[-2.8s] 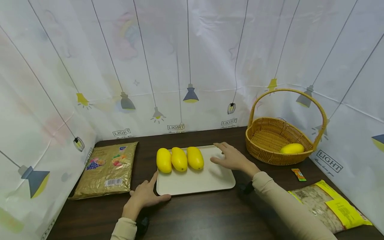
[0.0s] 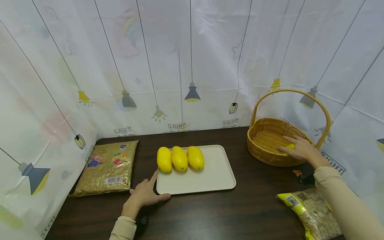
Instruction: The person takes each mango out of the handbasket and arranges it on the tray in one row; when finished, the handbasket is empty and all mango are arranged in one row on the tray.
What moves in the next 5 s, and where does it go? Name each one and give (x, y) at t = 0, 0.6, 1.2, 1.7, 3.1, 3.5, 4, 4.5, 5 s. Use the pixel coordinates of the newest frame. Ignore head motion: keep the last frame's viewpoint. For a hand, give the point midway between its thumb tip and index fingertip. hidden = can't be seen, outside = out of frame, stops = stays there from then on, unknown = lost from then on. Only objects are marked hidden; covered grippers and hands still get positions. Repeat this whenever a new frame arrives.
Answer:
yellow mango: (289, 147) (287, 146) (287, 146) (287, 142) (255, 138) (238, 146) (222, 154) (213, 157) (211, 157)
right hand: (284, 141) (282, 142) (283, 142) (286, 137) (258, 133) (241, 141) (224, 150) (215, 154) (214, 154)

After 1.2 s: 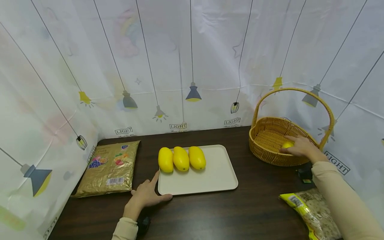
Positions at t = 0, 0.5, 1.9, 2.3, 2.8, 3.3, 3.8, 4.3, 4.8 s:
yellow mango: (289, 145) (289, 142) (257, 138) (240, 146) (223, 154) (214, 157) (212, 158) (213, 158) (216, 158)
right hand: (285, 142) (288, 136) (260, 133) (243, 141) (226, 150) (217, 154) (215, 154) (216, 154) (218, 154)

